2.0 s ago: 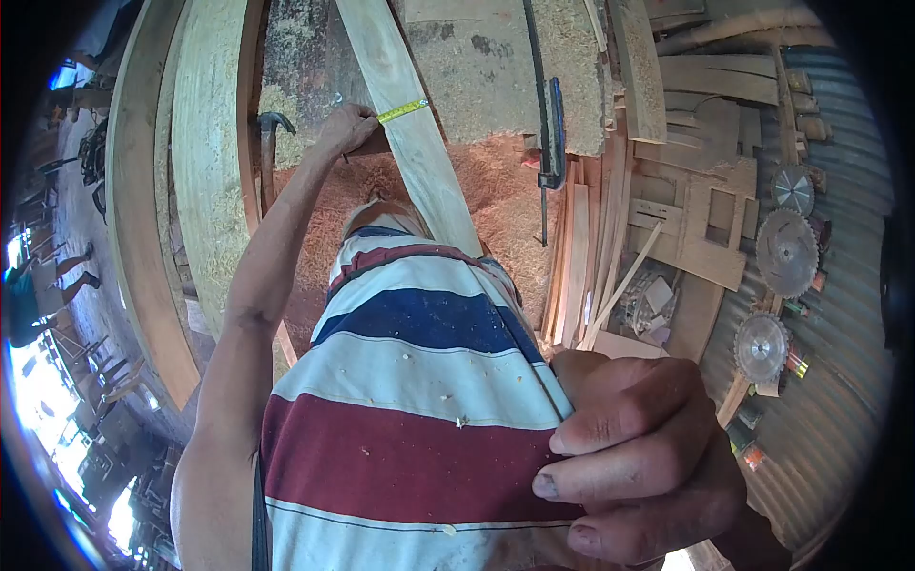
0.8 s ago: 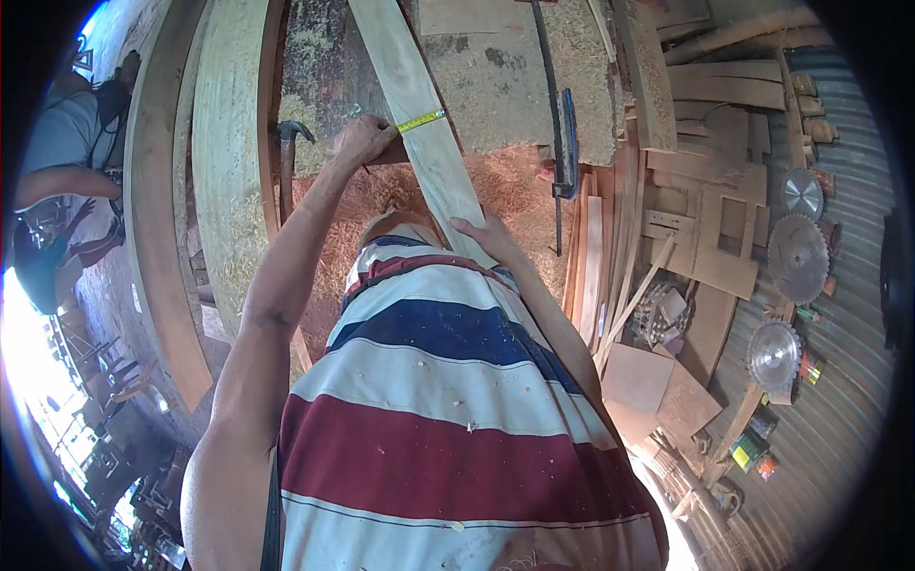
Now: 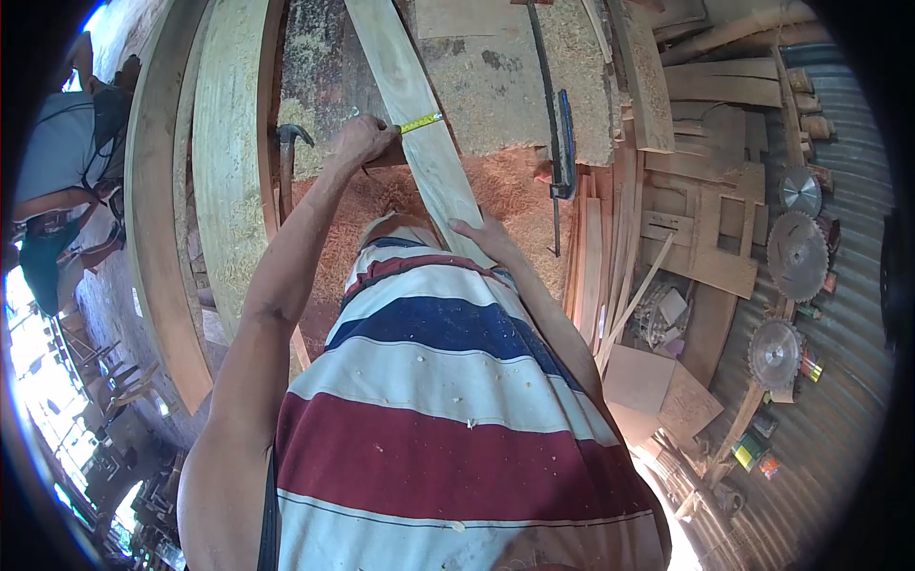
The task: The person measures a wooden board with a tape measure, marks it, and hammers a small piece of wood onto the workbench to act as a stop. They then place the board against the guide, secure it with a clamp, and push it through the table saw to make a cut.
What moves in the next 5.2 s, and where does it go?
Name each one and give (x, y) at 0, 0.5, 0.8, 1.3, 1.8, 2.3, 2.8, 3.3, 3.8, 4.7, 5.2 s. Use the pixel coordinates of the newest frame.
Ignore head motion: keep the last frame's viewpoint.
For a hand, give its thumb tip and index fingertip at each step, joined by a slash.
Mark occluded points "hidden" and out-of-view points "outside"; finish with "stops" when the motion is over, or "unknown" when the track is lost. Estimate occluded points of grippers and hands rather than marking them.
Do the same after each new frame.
blue and orange tape measure: (392, 133) (404, 129) (403, 128) (382, 213) (366, 303) (509, 304) (519, 324) (527, 342) hidden hidden hidden
short pale wooden board: (410, 103) (410, 99) (409, 98) (395, 81) (357, 85) stops
left hand: (398, 130)/(382, 136) (414, 124)/(375, 138) (417, 131)/(382, 136) (382, 177)/(393, 192) (354, 283)/(368, 289) (490, 312)/(487, 300) (513, 392)/(516, 380) (491, 367)/(499, 345) (490, 352)/(502, 342) (510, 387)/(510, 379) (490, 350)/(500, 341)
right hand: (451, 225)/(466, 207) (451, 225)/(467, 206) (453, 226)/(468, 209) (444, 225)/(455, 212) (400, 190)/(412, 176) (503, 293)/(499, 280) (506, 335)/(508, 316) (492, 337)/(497, 318) (482, 333)/(488, 314) (482, 340)/(489, 320) (486, 341)/(493, 322)

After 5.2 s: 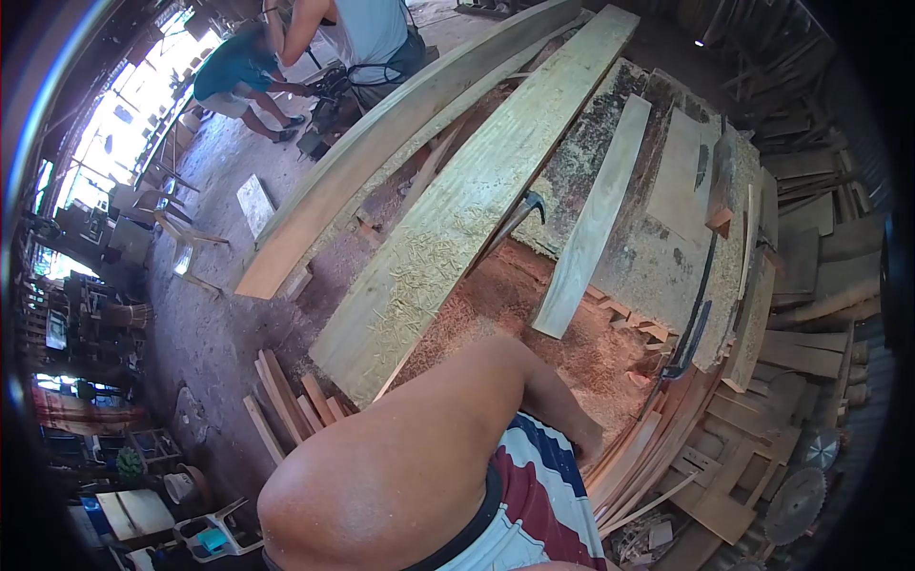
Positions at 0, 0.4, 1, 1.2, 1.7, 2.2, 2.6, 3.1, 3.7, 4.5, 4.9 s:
blue and orange tape measure: hidden hidden (567, 459) (543, 473) (543, 473) (543, 473) (543, 473) (543, 473) (543, 473) hidden hidden
short pale wooden board: (600, 213) (600, 213) (600, 213) (609, 201) (597, 185) (658, 179) stops
long blue bar clamp: (691, 335) (691, 335) (691, 335) (691, 335) (691, 335) (701, 329) (699, 332) (729, 326) (729, 326) (678, 327) (701, 322)
left hand: (558, 458)/(566, 457) (570, 470)/(581, 468) (614, 411)/(607, 403) (589, 302)/(577, 268) (554, 284)/(539, 249) (713, 345)/(725, 331) (714, 364)/(722, 346) (701, 370)/(726, 356) (718, 362)/(736, 342) (715, 358)/(725, 343) (713, 362)/(724, 344)
right hand: (548, 454)/(558, 445) (547, 458)/(559, 450) (573, 469)/(587, 455) (610, 483)/(623, 479) (649, 421)/(620, 423) (626, 402)/(625, 405) (627, 411)/(619, 417) (649, 423)/(638, 417) (642, 418)/(630, 422) (587, 415)/(587, 417) (639, 426)/(631, 422)

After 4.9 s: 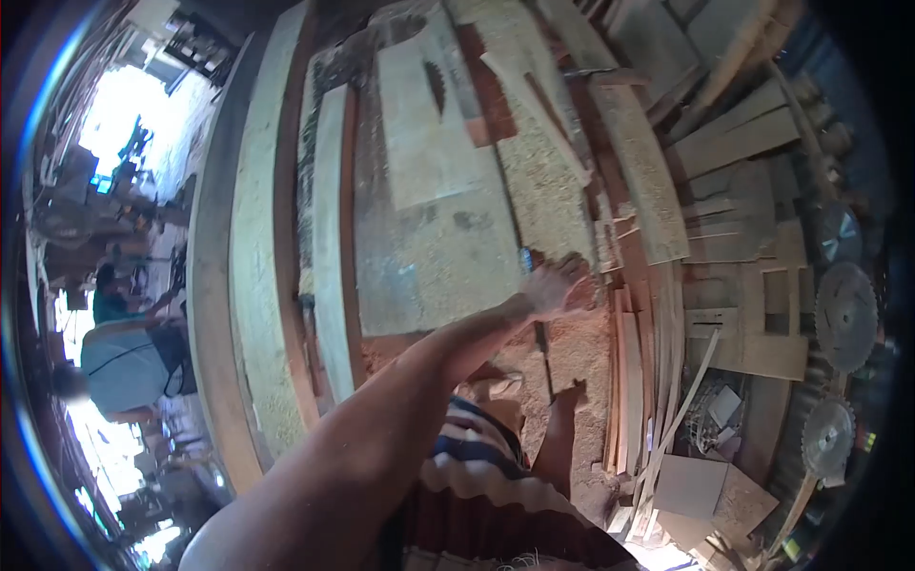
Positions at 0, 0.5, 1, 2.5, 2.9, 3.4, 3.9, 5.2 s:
claw hammer with wooden handle: (309, 337) (309, 337) (309, 337) (309, 325) (300, 324) (286, 292) (507, 151) (506, 57)
left hand: (582, 308)/(585, 274) (581, 306)/(572, 281) (579, 305)/(572, 286) (318, 337)/(308, 332) (304, 332)/(295, 332) (282, 270)/(293, 281) (473, 196)/(463, 173) (504, 182)/(469, 159)
right hand: (583, 380)/(573, 380) (497, 404)/(502, 404) (539, 402)/(546, 389) (575, 380)/(574, 386) (579, 416)/(585, 413) (481, 369)/(484, 353) (506, 201)/(515, 202) (503, 56)/(509, 69)

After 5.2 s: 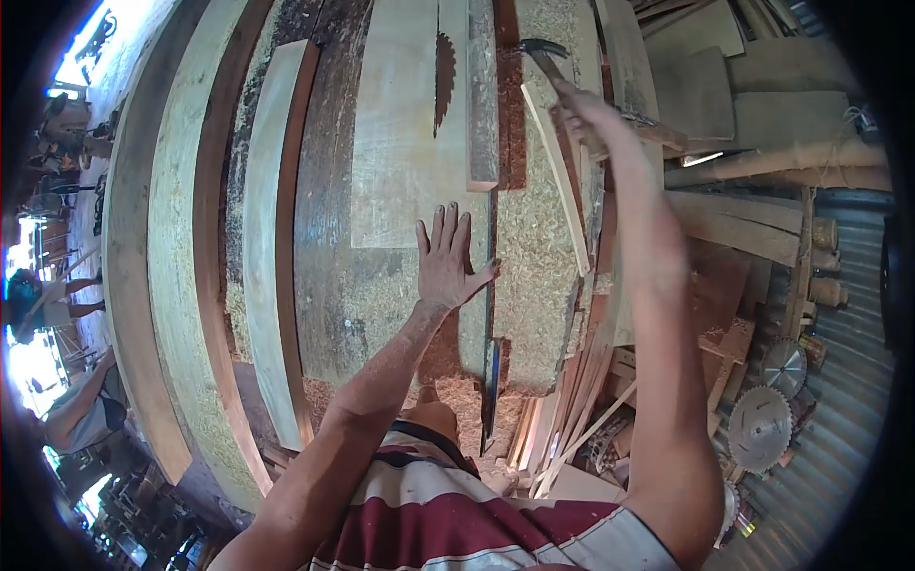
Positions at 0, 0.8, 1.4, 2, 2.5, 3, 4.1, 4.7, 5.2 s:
blue and orange tape measure: hidden hidden hidden hidden hidden hidden (365, 338) (372, 131) (372, 130)
claw hammer with wooden handle: (562, 89) (548, 400) (532, 391) (530, 201) (529, 185) (527, 194) (527, 194) (528, 188) (515, 184)
left hand: (500, 267)/(463, 216) (494, 266)/(468, 219) (488, 268)/(466, 226) (486, 269)/(462, 231) (490, 263)/(469, 223) (424, 379)/(421, 353) (382, 345)/(386, 318) (380, 132)/(379, 127) (381, 130)/(384, 124)
right hand: (556, 80)/(556, 102) (542, 412)/(533, 426) (527, 399)/(525, 414) (526, 193)/(517, 222) (522, 213)/(547, 212) (467, 484)/(466, 483) (381, 347)/(379, 340) (511, 243)/(535, 237) (490, 207)/(523, 188)

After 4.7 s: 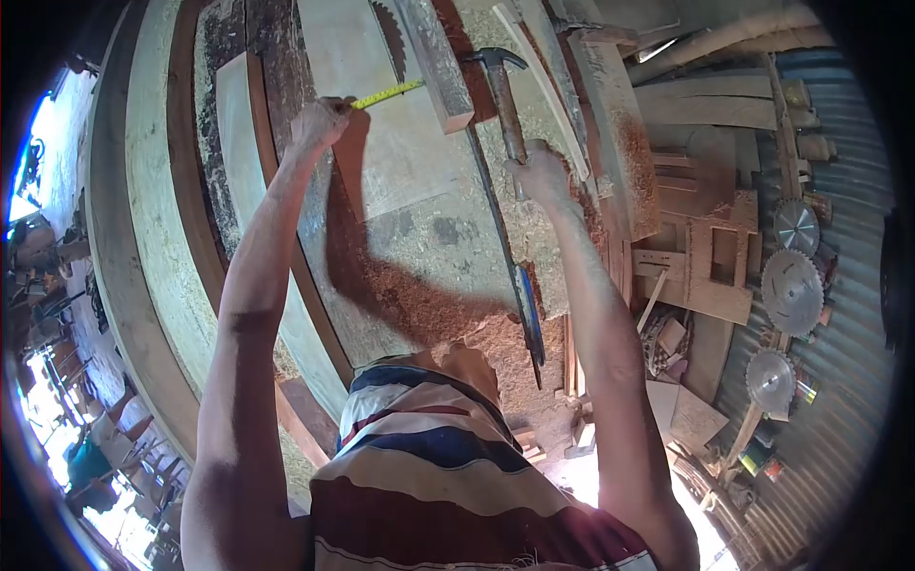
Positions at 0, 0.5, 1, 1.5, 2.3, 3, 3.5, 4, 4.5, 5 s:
blue and orange tape measure: (340, 108) (339, 108) (341, 109) (340, 109) (351, 114) (343, 107) (343, 107) (342, 107) (330, 114) (306, 28)
claw hammer with wooden handle: (508, 111) (493, 112) (515, 143) (444, 252) (423, 186) (426, 182) (453, 227) (522, 157) (521, 139) (507, 103)
left hand: (349, 106)/(345, 104) (349, 104)/(349, 99) (350, 105)/(349, 100) (349, 108)/(345, 102) (352, 114)/(354, 107) (347, 107)/(350, 101) (351, 106)/(351, 101) (351, 109)/(349, 102) (334, 113)/(333, 113) (315, 23)/(314, 26)
right hand: (509, 165)/(529, 154) (478, 139)/(502, 114) (509, 166)/(510, 170) (457, 290)/(466, 260) (416, 215)/(437, 185) (424, 208)/(443, 178) (450, 274)/(452, 261) (518, 155)/(511, 164) (517, 139)/(514, 159) (500, 105)/(496, 121)

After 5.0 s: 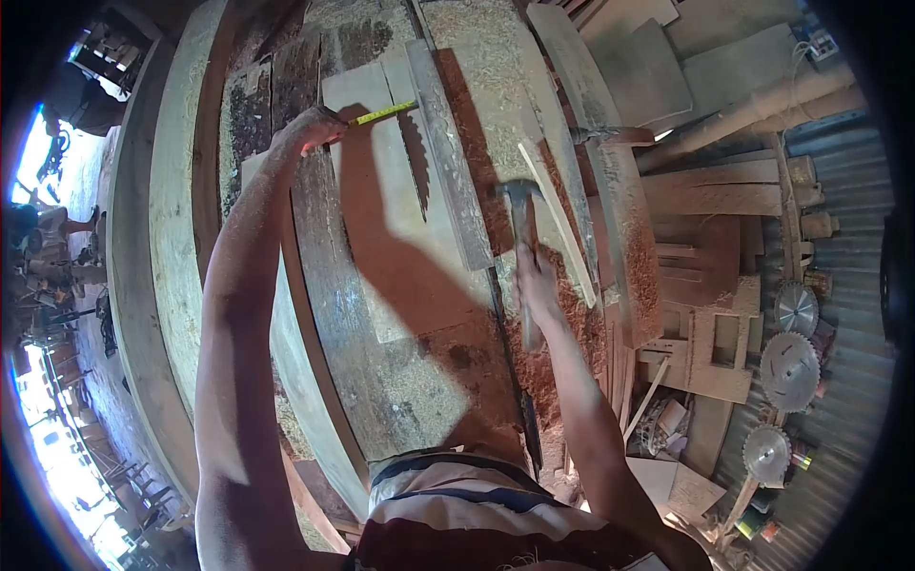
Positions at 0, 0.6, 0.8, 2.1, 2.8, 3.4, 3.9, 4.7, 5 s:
blue and orange tape measure: (332, 130) (333, 135) (333, 135) (354, 387) stops
claw hammer with wooden handle: (525, 243) (494, 135) (490, 138) (489, 157) (489, 157) (489, 157) (489, 157) (489, 157) hidden
long blue bar clamp: (526, 414) (526, 414) (526, 414) (521, 388) (501, 378) (530, 402) (520, 398) (495, 387) (507, 392)
left hand: (340, 131)/(340, 132) (346, 137)/(336, 142) (338, 138)/(341, 135) (565, 364)/(568, 336) (575, 348)/(563, 302) (550, 318)/(533, 291) (552, 321)/(536, 295) (559, 323)/(546, 305) (561, 325)/(547, 302)
right hand: (518, 248)/(513, 260) (486, 131)/(496, 128) (484, 133)/(498, 128) (547, 472)/(539, 460) (532, 474)/(521, 470) (540, 464)/(520, 479) (549, 479)/(539, 485) (536, 478)/(520, 476) (545, 478)/(526, 481)

